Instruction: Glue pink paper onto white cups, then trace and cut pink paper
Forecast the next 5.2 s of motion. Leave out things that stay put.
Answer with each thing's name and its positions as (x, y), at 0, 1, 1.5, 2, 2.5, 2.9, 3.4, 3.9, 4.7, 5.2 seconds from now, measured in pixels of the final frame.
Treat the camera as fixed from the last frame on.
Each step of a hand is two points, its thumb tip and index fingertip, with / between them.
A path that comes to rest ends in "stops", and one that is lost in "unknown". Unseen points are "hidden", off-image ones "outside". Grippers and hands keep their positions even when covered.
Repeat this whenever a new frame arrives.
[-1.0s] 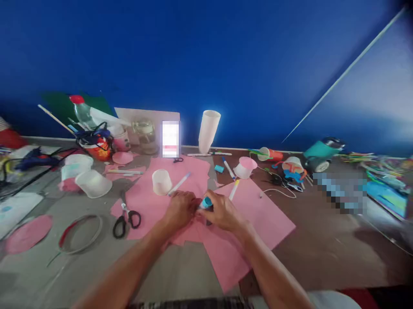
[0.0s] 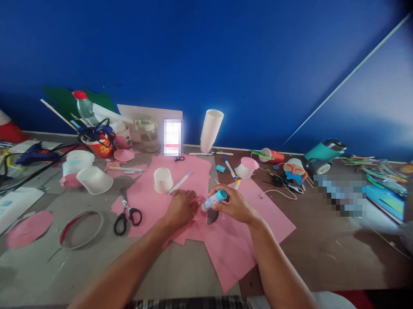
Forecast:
blue and white glue stick: (214, 200) (211, 205) (212, 204) (224, 189) (211, 199) (211, 200) (212, 192) (229, 182) (214, 201) (213, 198)
small pink paper circle: (200, 209) (199, 211) (200, 209) (200, 211) (200, 209) (200, 208) (200, 204) (200, 198) (200, 191) (200, 191)
left hand: (193, 202)/(193, 207) (196, 200)/(195, 206) (195, 200)/(195, 205) (193, 201)/(196, 204) (195, 199)/(196, 206) (194, 200)/(196, 205) (194, 197)/(194, 205) (192, 194)/(195, 198) (190, 190)/(187, 192) (192, 190)/(190, 187)
right hand: (213, 205)/(212, 198) (211, 212)/(204, 206) (217, 208)/(210, 204) (222, 194)/(224, 188) (213, 201)/(211, 198) (206, 198)/(209, 196) (213, 193)/(212, 186) (229, 177)/(233, 176) (206, 197)/(212, 197) (208, 193)/(210, 197)

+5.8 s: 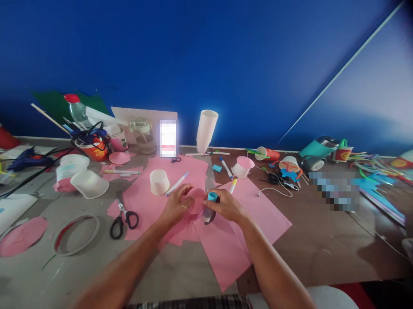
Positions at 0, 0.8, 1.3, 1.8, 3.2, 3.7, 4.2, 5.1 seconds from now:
blue and white glue stick: (210, 203) (211, 203) (209, 196) (203, 200) (205, 199) (212, 190) (205, 202) (201, 207)
left hand: (192, 197)/(196, 191) (192, 195)/(197, 199) (191, 194)/(195, 200) (193, 195)/(196, 203) (188, 194)/(189, 201) (188, 194)/(187, 202) (188, 201)/(189, 205) unknown
right hand: (204, 202)/(209, 205) (205, 204)/(209, 205) (203, 196)/(205, 194) (197, 205)/(197, 200) (202, 201)/(203, 198) (213, 188)/(213, 187) (202, 206)/(202, 201) (200, 213)/(198, 206)

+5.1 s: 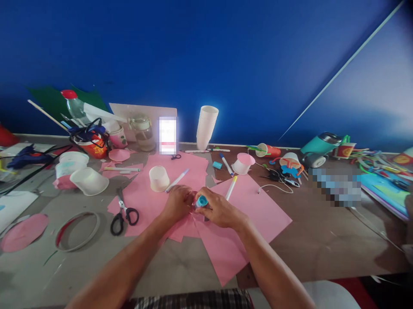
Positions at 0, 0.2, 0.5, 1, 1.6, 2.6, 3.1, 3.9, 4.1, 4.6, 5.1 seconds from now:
blue and white glue stick: (201, 203) (202, 205) (200, 201) (205, 197) (217, 184) (208, 183) (198, 192) (197, 191) (195, 190) (196, 191) (193, 189)
small pink paper circle: (194, 205) (194, 205) (194, 206) (196, 202) (196, 200) (199, 198) (195, 204) (195, 204) (194, 203) stops
right hand: (199, 209)/(198, 203) (202, 211)/(195, 205) (201, 208)/(196, 202) (201, 194)/(212, 196) (221, 176)/(222, 182) (215, 182)/(214, 184) (203, 198)/(202, 192) (206, 188)/(204, 199) (203, 194)/(203, 197) (204, 186)/(203, 201) (203, 185)/(201, 202)

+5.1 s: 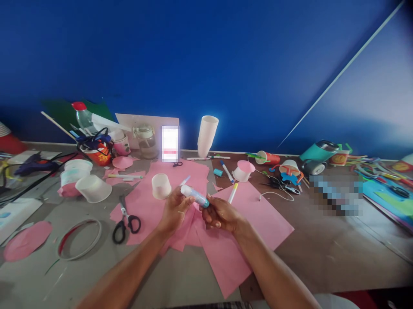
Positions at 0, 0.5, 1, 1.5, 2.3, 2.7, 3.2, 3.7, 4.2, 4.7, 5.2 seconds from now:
blue and white glue stick: (195, 197) (195, 197) (195, 196) (209, 186) (209, 200) (209, 197) (207, 200) (204, 207) (206, 216) (213, 203) (206, 206)
left hand: (196, 195)/(192, 195) (198, 195)/(192, 195) (197, 195)/(193, 197) (197, 197)/(193, 189) (193, 201)/(197, 200) (187, 207)/(198, 193) (194, 200)/(194, 207) (192, 204)/(192, 210) (192, 204)/(186, 210) (189, 200)/(187, 208) (188, 199)/(189, 206)
right hand: (205, 192)/(203, 210) (204, 192)/(201, 212) (204, 192)/(200, 210) (219, 187)/(217, 190) (206, 193)/(214, 201) (205, 193)/(211, 200) (202, 198)/(208, 203) (199, 211)/(202, 210) (202, 225)/(198, 219) (215, 210)/(210, 203) (202, 212)/(199, 206)

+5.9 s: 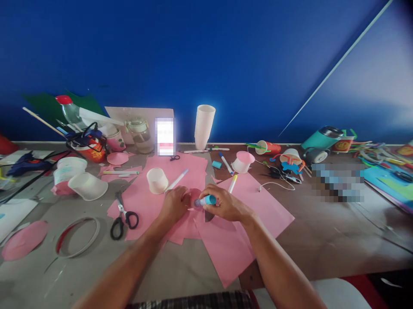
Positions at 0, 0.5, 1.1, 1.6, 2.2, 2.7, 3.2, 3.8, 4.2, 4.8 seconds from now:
blue and white glue stick: (206, 201) (205, 204) (213, 187) (205, 199) (206, 200) (211, 198) (213, 192) (208, 196) (202, 195) (199, 206)
right hand: (204, 205)/(200, 200) (209, 208)/(199, 205) (214, 187)/(214, 186) (203, 203)/(198, 198) (209, 203)/(201, 198) (218, 203)/(207, 196) (213, 195)/(213, 191) (206, 200)/(206, 195) (196, 197)/(204, 199) (198, 208)/(195, 206)

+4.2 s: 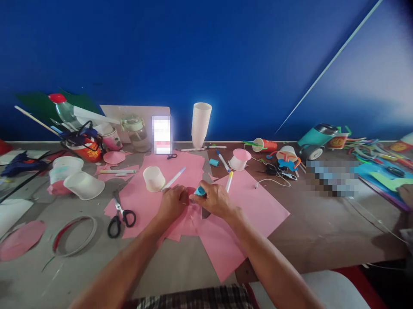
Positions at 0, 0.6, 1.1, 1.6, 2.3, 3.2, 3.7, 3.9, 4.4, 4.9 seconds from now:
blue and white glue stick: (199, 192) (196, 203) (208, 186) (207, 187) (201, 188) (198, 188) stops
left hand: (184, 192)/(182, 201) (185, 192)/(180, 200) (184, 189)/(179, 197) (184, 192)/(178, 198) (184, 196)/(182, 198) (194, 197)/(195, 184) (194, 199)/(195, 189) (192, 195)/(192, 181) (191, 192)/(192, 183) (190, 190)/(191, 180)
right hand: (193, 195)/(201, 196) (195, 205)/(192, 203) (206, 186)/(207, 185) (205, 188)/(206, 186) (199, 189)/(200, 187) (198, 188)/(198, 185) (196, 190)/(195, 186) stops

